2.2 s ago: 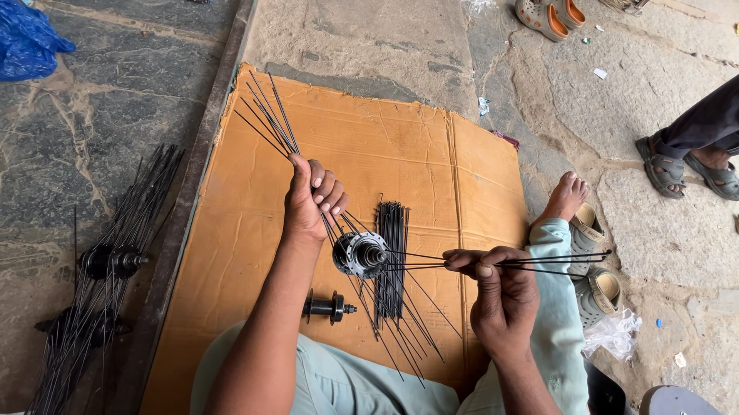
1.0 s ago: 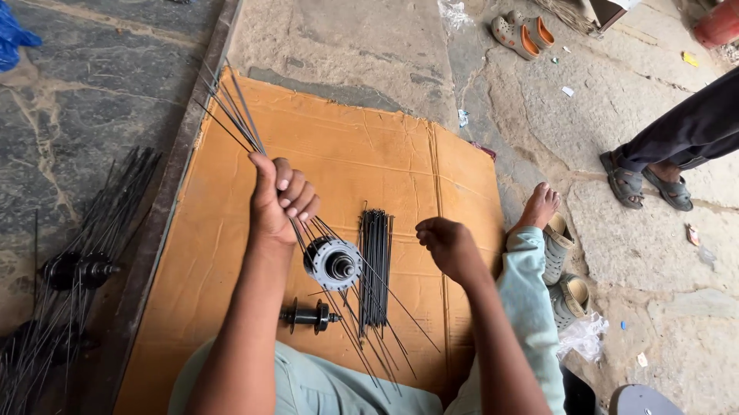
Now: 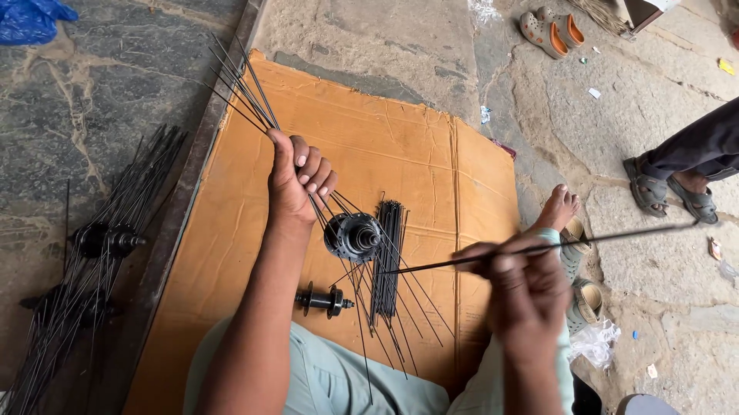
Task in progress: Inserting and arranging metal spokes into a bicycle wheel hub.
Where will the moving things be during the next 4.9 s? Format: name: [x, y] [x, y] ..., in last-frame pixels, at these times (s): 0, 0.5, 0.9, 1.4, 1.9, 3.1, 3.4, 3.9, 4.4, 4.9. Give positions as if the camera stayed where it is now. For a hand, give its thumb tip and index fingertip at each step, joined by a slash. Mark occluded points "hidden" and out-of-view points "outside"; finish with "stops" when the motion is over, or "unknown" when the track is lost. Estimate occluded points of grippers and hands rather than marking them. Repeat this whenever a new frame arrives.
bicycle hub with black spokes: [354, 236] [359, 237] [360, 237] [359, 235] [361, 238] [369, 230] [369, 228] [359, 242] [352, 246] [349, 237]
small bunch of black spokes: [537, 248] [493, 256] [496, 257] [494, 267] hidden [461, 274] [456, 277] hidden hidden hidden
right hand: [496, 258]/[496, 248] [439, 260]/[441, 251] [439, 259]/[442, 252] [433, 265]/[436, 256] [399, 270]/[403, 263] [397, 263]/[403, 259] [393, 264]/[399, 260] [456, 230]/[459, 226] [403, 262]/[405, 271] [466, 212]/[474, 200]

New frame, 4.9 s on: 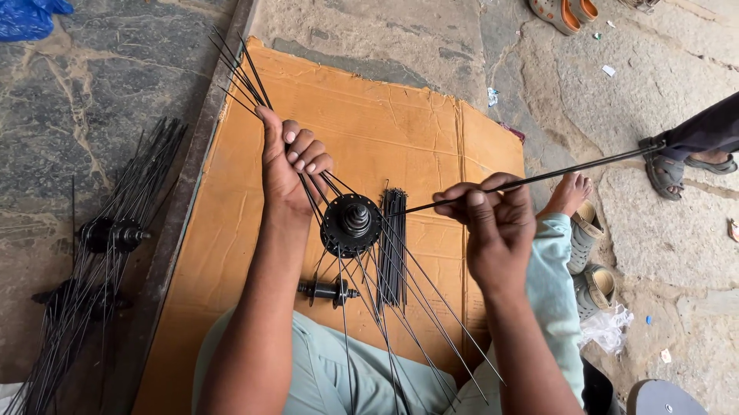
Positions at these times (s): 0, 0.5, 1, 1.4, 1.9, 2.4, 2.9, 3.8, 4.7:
bicycle hub with black spokes: [351, 224] [356, 224] [358, 223] [362, 222] [362, 222] [362, 220] [362, 219] [366, 220] [371, 228]
small bunch of black spokes: [525, 181] [499, 184] [550, 200] [515, 209] [509, 212] [508, 209] [514, 228] [529, 278] [502, 259]
left hand: [256, 114]/[287, 144] [262, 114]/[292, 143] [262, 113]/[293, 142] [262, 111]/[295, 142] [262, 112]/[294, 142] [261, 114]/[293, 144] [260, 111]/[293, 142] [263, 115]/[296, 145] [277, 116]/[307, 149]
right hand: [470, 197]/[478, 185] [431, 205]/[439, 200] [463, 211]/[468, 208] [442, 220]/[446, 215] [431, 222]/[437, 218] [434, 222]/[439, 217] [437, 231]/[441, 228] [482, 266]/[479, 256] [422, 251]/[416, 242]

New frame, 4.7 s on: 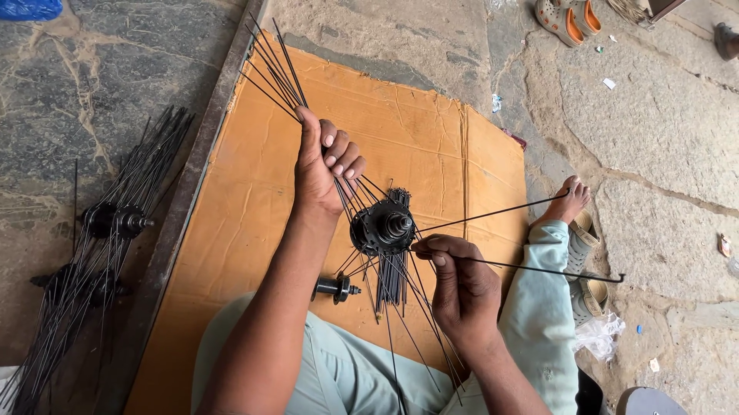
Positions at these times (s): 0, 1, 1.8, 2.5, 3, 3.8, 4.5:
bicycle hub with black spokes: [383, 228] [382, 228] [378, 243] [370, 243] [366, 241] [373, 251] [362, 237]
left hand: [297, 113]/[324, 147] [295, 113]/[323, 146] [300, 115]/[327, 153] [293, 114]/[321, 150] [288, 113]/[316, 149] [288, 108]/[319, 147] [266, 108]/[303, 146]
right hand: [436, 255]/[430, 245] [430, 269]/[452, 238] [437, 257]/[432, 226] [402, 277]/[407, 263] [410, 266]/[407, 259] [367, 252]/[366, 230] [398, 240]/[405, 244]

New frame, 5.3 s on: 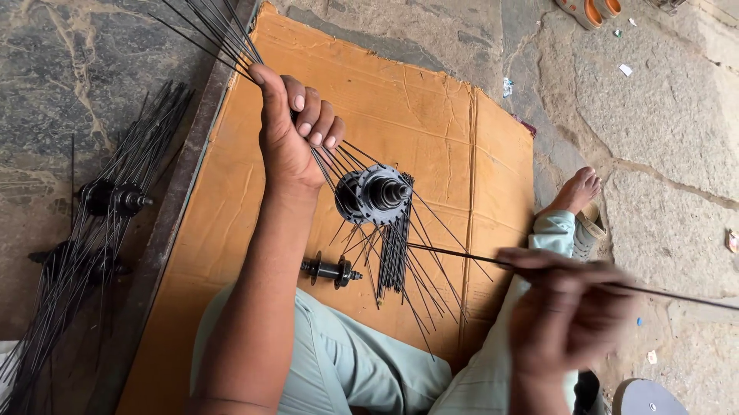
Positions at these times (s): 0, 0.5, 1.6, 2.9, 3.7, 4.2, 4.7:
bicycle hub with black spokes: [374, 195] [374, 193] [383, 210] [434, 245] [456, 224] [438, 232] [439, 220]
small bunch of black spokes: [572, 276] [502, 248] hidden hidden hidden hidden hidden
left hand: [249, 76]/[294, 110] [253, 75]/[299, 109] [262, 69]/[308, 110] [498, 100]/[474, 148] [485, 39]/[460, 97] [535, 66]/[493, 122] [291, 199]/[299, 209]
right hand: [573, 271]/[583, 266] [478, 242]/[489, 240] outside/[720, 291] [406, 353]/[375, 301] [446, 331]/[413, 302] [397, 328]/[398, 324] [602, 211]/[618, 211]

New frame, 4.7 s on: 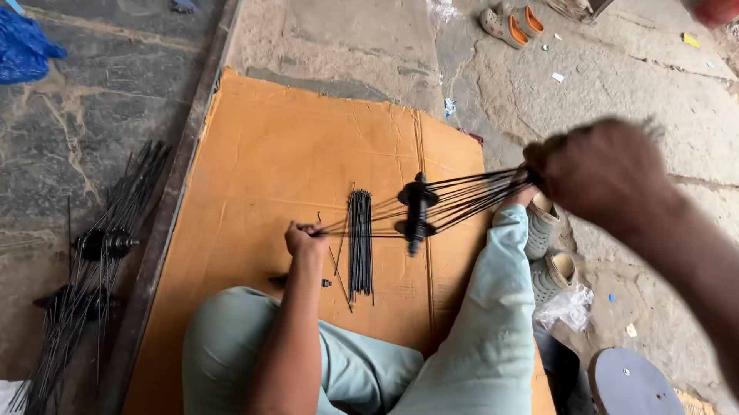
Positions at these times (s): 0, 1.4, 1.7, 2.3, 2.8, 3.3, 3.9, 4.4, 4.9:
bicycle hub with black spokes: [417, 212] [398, 195] [379, 197] [377, 199] [356, 209] [343, 208] [346, 204] [349, 201] [351, 200]
single black spoke: hidden hidden [586, 272] [520, 214] hidden hidden hidden hidden hidden
left hand: [291, 221]/[298, 229] [374, 73]/[374, 98] [333, 81]/[336, 106] [325, 95]/[331, 118] [310, 100]/[318, 121] [288, 100]/[300, 120] [293, 99]/[304, 119] stops
right hand: [534, 170]/[550, 169] [569, 335]/[584, 296] [545, 275]/[542, 267] [500, 215]/[497, 212] [421, 180]/[421, 177] [391, 220]/[393, 226] [516, 182]/[528, 180] [521, 184]/[535, 185] [514, 183]/[529, 184]

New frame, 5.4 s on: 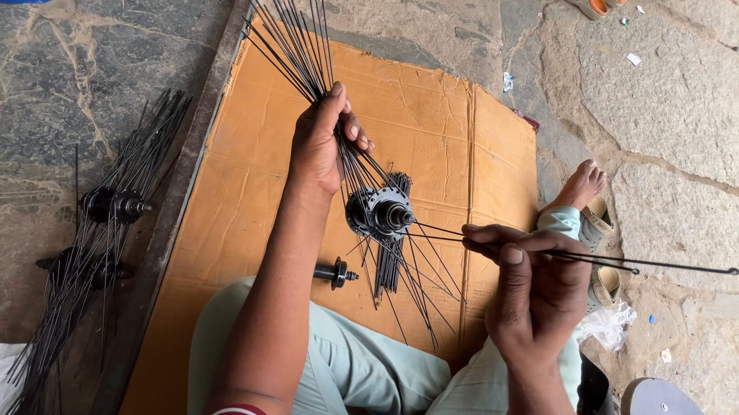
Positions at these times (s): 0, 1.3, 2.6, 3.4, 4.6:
bicycle hub with black spokes: [381, 213] [373, 212] [362, 219] [382, 206] [399, 189]
pair of black spokes: [560, 251] [489, 230] hidden hidden hidden
small bunch of black spokes: hidden hidden hidden [553, 240] [560, 257]
left hand: [336, 87]/[343, 110] [323, 82]/[335, 105] [314, 91]/[329, 110] [330, 87]/[344, 105] [312, 81]/[331, 96]
right hand: [515, 249]/[528, 240] [441, 234]/[434, 227] [413, 225]/[413, 230] [561, 240]/[574, 239] [534, 244]/[550, 251]

